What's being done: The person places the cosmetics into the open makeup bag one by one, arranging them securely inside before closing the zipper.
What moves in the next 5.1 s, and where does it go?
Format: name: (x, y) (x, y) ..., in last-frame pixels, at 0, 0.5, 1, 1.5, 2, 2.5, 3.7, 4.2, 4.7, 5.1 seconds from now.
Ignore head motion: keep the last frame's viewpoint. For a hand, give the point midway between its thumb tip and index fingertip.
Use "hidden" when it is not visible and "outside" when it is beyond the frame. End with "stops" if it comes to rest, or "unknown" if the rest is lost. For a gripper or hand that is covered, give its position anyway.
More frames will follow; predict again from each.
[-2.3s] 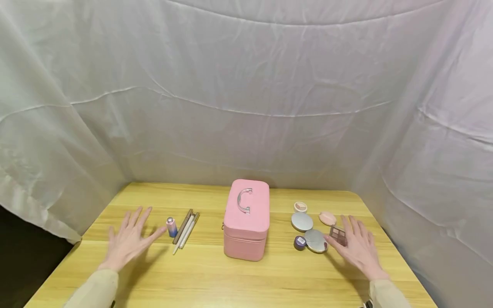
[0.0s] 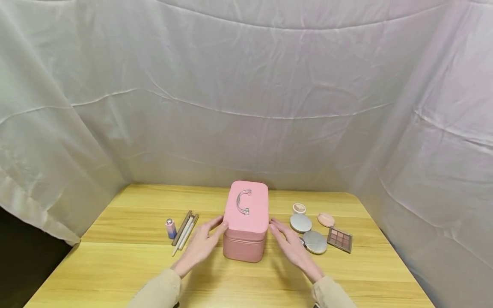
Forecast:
pink makeup case: (246, 222) (247, 222) (248, 222) (247, 221) (246, 220) (246, 219) (245, 218) (243, 219) (240, 219) (236, 219)
left hand: (227, 217) (230, 219) (233, 221) (233, 219) (235, 219) (243, 215) (240, 208) (229, 205) (216, 203) (209, 202)
right hand: (272, 223) (269, 223) (271, 222) (270, 217) (268, 215) (266, 213) (269, 218) (269, 227) stops

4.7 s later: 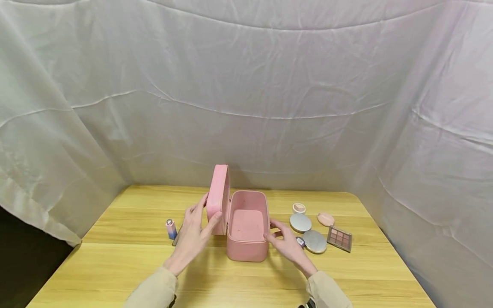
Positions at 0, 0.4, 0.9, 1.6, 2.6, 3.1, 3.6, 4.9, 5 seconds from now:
left hand: (215, 202) (209, 202) (204, 205) (197, 211) stops
right hand: (268, 227) (268, 228) (270, 231) (270, 231) (312, 220) (333, 223) (339, 231) (338, 237) (339, 236)

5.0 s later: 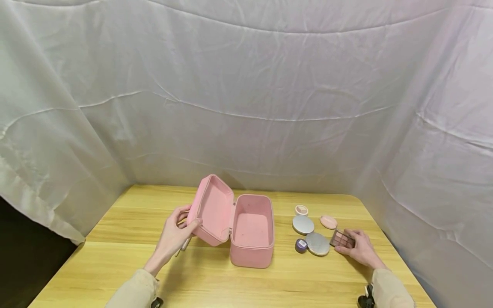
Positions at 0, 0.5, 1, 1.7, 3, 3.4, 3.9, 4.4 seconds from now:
eyeshadow palette: (343, 240) (344, 235) (341, 226) (328, 214) (290, 202) (280, 201) (266, 201) (255, 204)
right hand: (341, 239) (342, 234) (338, 226) (325, 214) (287, 201) (277, 201) (265, 201) (254, 204)

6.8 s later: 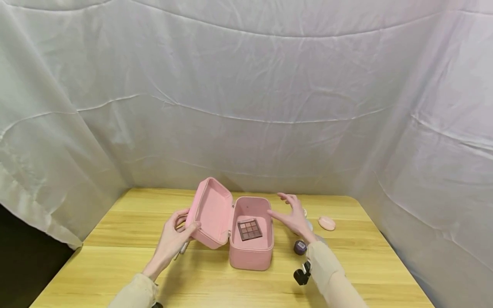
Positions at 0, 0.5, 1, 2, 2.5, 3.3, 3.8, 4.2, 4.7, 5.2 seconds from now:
round silver compact: hidden (315, 245) (315, 245) (315, 245) (316, 244) (318, 242) (317, 236) (314, 228) (303, 221) (290, 215)
right hand: (274, 202) (300, 212) (320, 233) (316, 245) (315, 245) (318, 242) (318, 237) (313, 229) (302, 222) (291, 216)

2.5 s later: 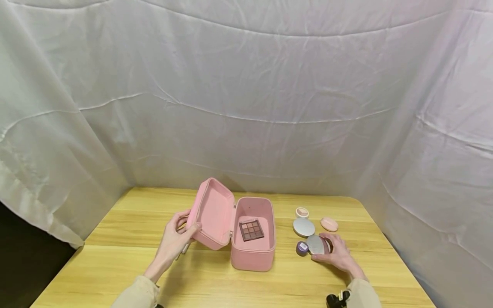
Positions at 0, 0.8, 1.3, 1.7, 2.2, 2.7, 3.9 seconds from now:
round silver compact: (318, 246) (321, 244) (320, 238) (316, 230) (305, 222) (293, 216) (269, 205)
right hand: (317, 247) (321, 244) (320, 238) (315, 231) (305, 223) (293, 217) (269, 205)

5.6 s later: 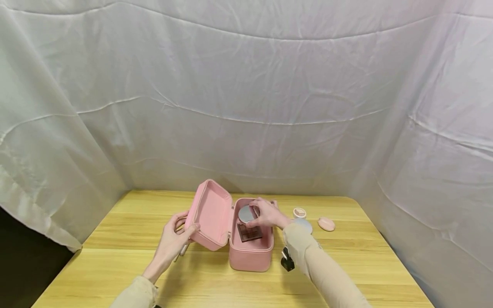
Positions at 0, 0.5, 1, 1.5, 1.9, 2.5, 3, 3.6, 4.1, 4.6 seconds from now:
round silver compact: (248, 215) (247, 214) (246, 226) stops
right hand: (248, 215) (247, 215) (250, 208) (265, 201) (288, 200) (301, 217) (300, 226) stops

